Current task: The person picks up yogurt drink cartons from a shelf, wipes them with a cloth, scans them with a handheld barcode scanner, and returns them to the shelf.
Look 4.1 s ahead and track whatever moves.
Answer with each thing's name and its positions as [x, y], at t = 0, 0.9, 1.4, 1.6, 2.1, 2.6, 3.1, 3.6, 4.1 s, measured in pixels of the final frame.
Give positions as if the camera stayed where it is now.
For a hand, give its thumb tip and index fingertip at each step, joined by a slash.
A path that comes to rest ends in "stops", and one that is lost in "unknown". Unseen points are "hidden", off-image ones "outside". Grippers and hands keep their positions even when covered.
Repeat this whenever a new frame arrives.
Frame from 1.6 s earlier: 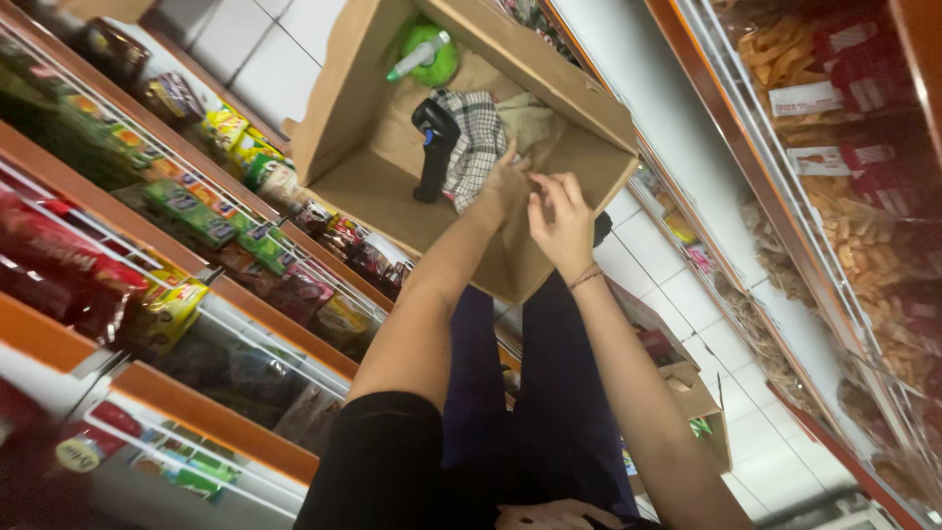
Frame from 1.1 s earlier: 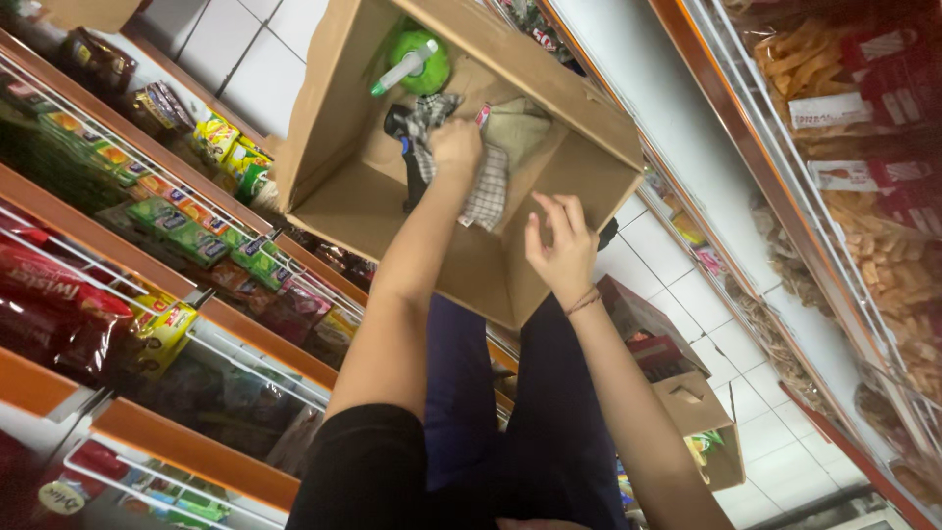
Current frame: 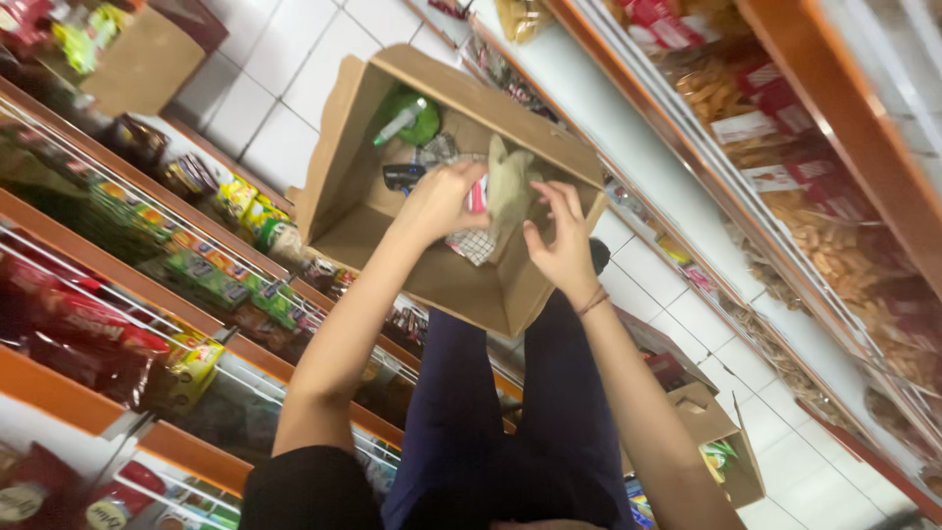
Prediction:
small pink yogurt drink carton: [477, 194] hidden hidden hidden [742, 359] [687, 413] [716, 415] [640, 390] [668, 314]
beige cloth: [509, 191] [628, 370] [676, 446] [696, 447] [620, 455] [657, 513] [577, 387] [590, 474] [562, 440]
left hand: [485, 217]/[486, 171] [619, 434]/[633, 416] [679, 486]/[665, 491] [710, 477]/[753, 485] [609, 485]/[653, 477] outside [577, 436]/[577, 354] [622, 517]/[593, 465] [575, 465]/[584, 453]
right hand: [525, 225]/[531, 183] [647, 279]/[585, 241] [708, 414]/[663, 288] [698, 416]/[677, 309] [893, 408]/[829, 280] [691, 448]/[676, 375] [811, 476]/[729, 362] [618, 491]/[594, 340] [735, 349]/[646, 229]

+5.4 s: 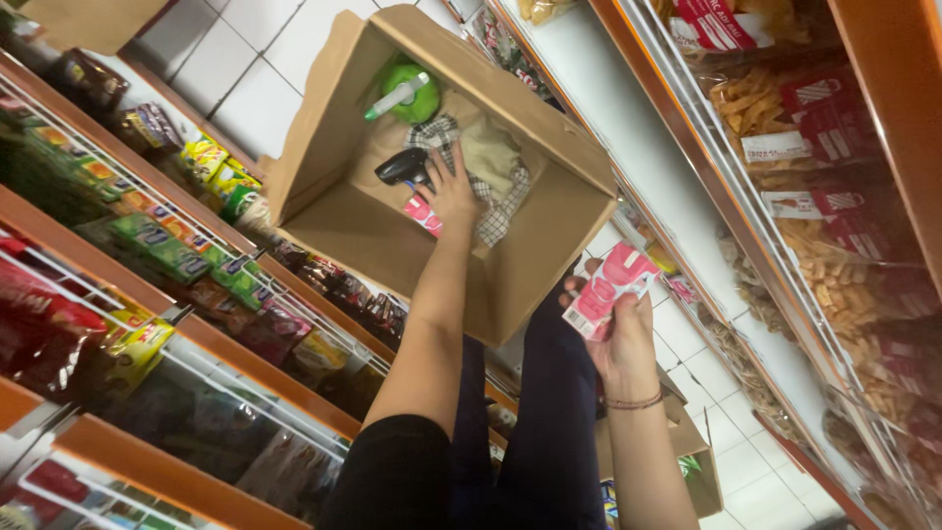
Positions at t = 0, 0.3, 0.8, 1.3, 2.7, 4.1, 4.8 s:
small pink yogurt drink carton: [609, 290] [599, 306] [593, 313] [649, 399] [634, 506] [649, 252] [620, 239]
checkered cloth: [493, 199] [493, 207] [552, 302] [617, 516] hidden [523, 207] [522, 199]
black handheld barcode scanner: [405, 169] [405, 169] [405, 169] [405, 169] [405, 169] [405, 169] [452, 141]
left hand: [490, 208]/[454, 139] [473, 194]/[445, 133] [519, 340]/[519, 285] [609, 448]/[616, 442] outside/[599, 460] [500, 175]/[472, 153] [483, 155]/[437, 159]
right hand: [640, 294]/[612, 263] [643, 302]/[601, 268] [598, 317]/[618, 268] [696, 427]/[648, 317] [707, 495]/[647, 432] [658, 272]/[662, 225] [619, 253]/[637, 212]

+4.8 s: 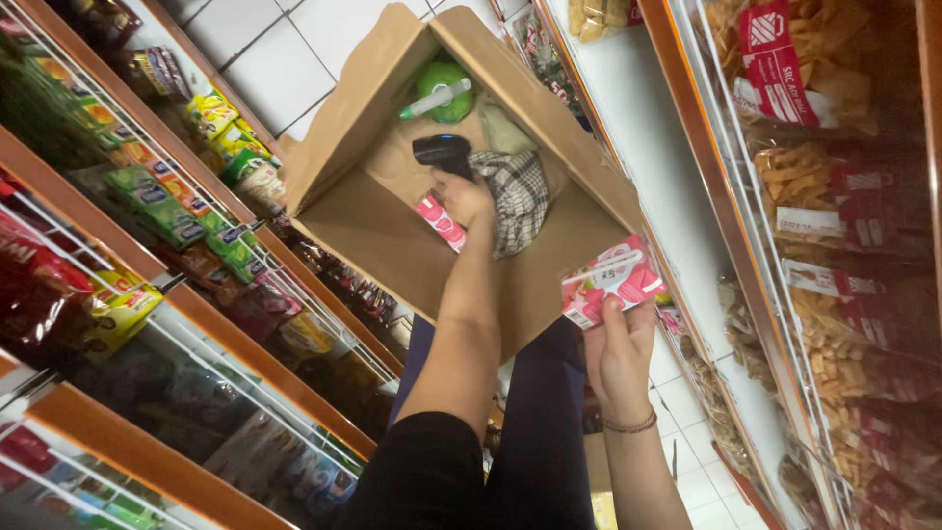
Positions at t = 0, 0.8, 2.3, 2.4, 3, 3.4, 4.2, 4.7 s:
small pink yogurt drink carton: [611, 283] [600, 276] [733, 372] [810, 421] outside hidden hidden hidden
black handheld barcode scanner: [446, 155] [573, 456] [493, 289] stops
left hand: [477, 170]/[429, 170] [522, 409]/[516, 365] [661, 419]/[689, 364] [721, 462]/[772, 407] unknown
right hand: [608, 297]/[631, 256] [603, 282]/[623, 237] [697, 401]/[789, 352] [746, 437]/[879, 405] outside unknown

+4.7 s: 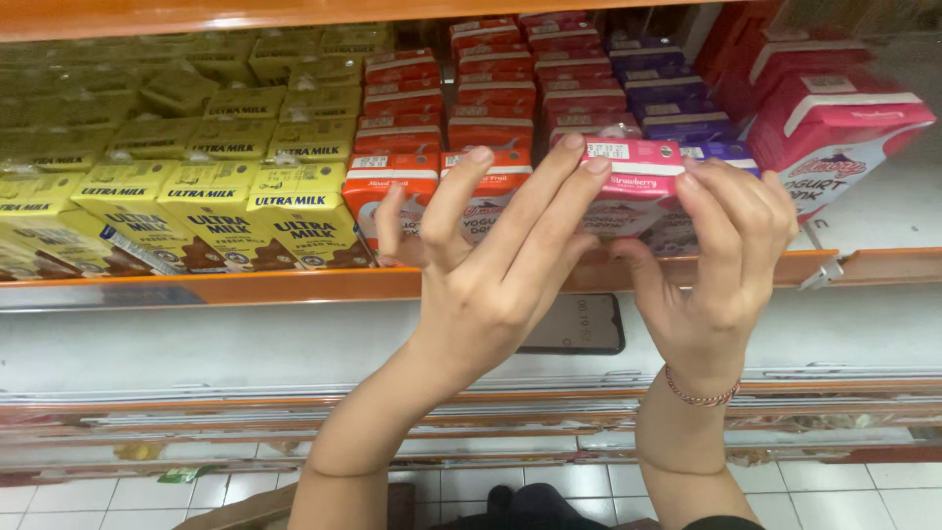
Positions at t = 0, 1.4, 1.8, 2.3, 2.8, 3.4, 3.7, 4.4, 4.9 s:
small pink yogurt drink carton: [626, 184] [598, 189] [601, 187] hidden hidden hidden hidden hidden hidden
black handheld barcode scanner: outside outside outside outside outside outside [276, 488] [246, 491] outside
left hand: [577, 228]/[585, 171] [514, 240]/[520, 178] [508, 241]/[526, 179] [430, 438]/[415, 426] outside [347, 499]/[343, 496] [347, 471]/[321, 463] [326, 463]/[320, 463] [303, 485]/[280, 479]
right hand: [606, 231]/[683, 180] [584, 240]/[639, 175] [596, 252]/[646, 182] [438, 454]/[455, 432] [301, 505]/[285, 501] [337, 470]/[328, 467] [334, 467]/[325, 462] [359, 479]/[369, 467] [375, 461]/[381, 450]

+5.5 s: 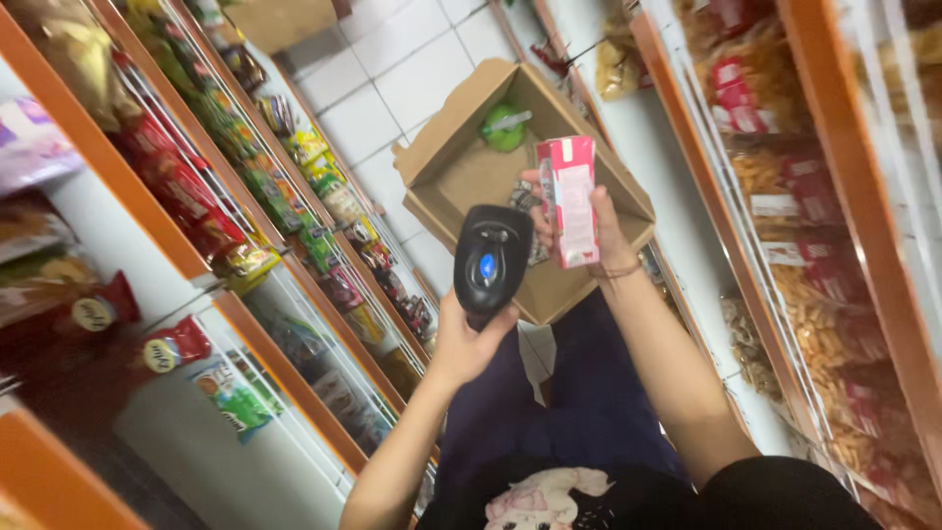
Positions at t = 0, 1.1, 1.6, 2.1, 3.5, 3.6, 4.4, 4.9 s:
tall pink yogurt drink carton: [568, 200] [817, 295] [723, 335] [669, 324] hidden hidden hidden hidden
black handheld barcode scanner: [490, 262] [752, 521] [577, 263] [585, 259] hidden hidden hidden hidden
left hand: [514, 312]/[504, 289] [644, 475]/[635, 393] [557, 299]/[561, 255] [569, 281]/[572, 257] unknown
right hand: [607, 189]/[528, 186] [853, 295]/[779, 259] [750, 342]/[704, 309] [676, 341]/[661, 300] outside outside outside outside

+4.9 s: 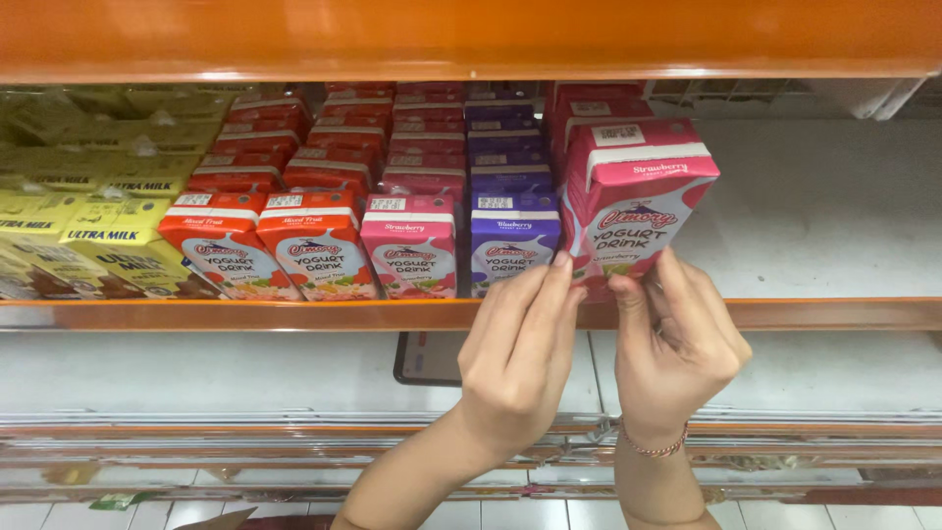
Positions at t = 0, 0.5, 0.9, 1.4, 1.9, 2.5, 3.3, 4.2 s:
tall pink yogurt drink carton: [636, 206] [632, 189] [615, 200] [618, 218] hidden hidden hidden hidden
checkered cloth: outside outside outside outside outside outside [319, 495] [307, 516]
black handheld barcode scanner: hidden hidden hidden outside outside outside [307, 485] [292, 510]
left hand: [577, 286]/[559, 251] [570, 275]/[565, 244] [567, 281]/[565, 252] [493, 377]/[479, 361] outside outside [332, 484]/[314, 481] [318, 490]/[323, 493]
right hand: [624, 270]/[659, 237] [616, 252]/[649, 228] [604, 260]/[632, 228] [618, 297]/[654, 290] [309, 512]/[306, 498] [273, 484]/[264, 484] [304, 470]/[316, 419] [292, 502]/[274, 490]

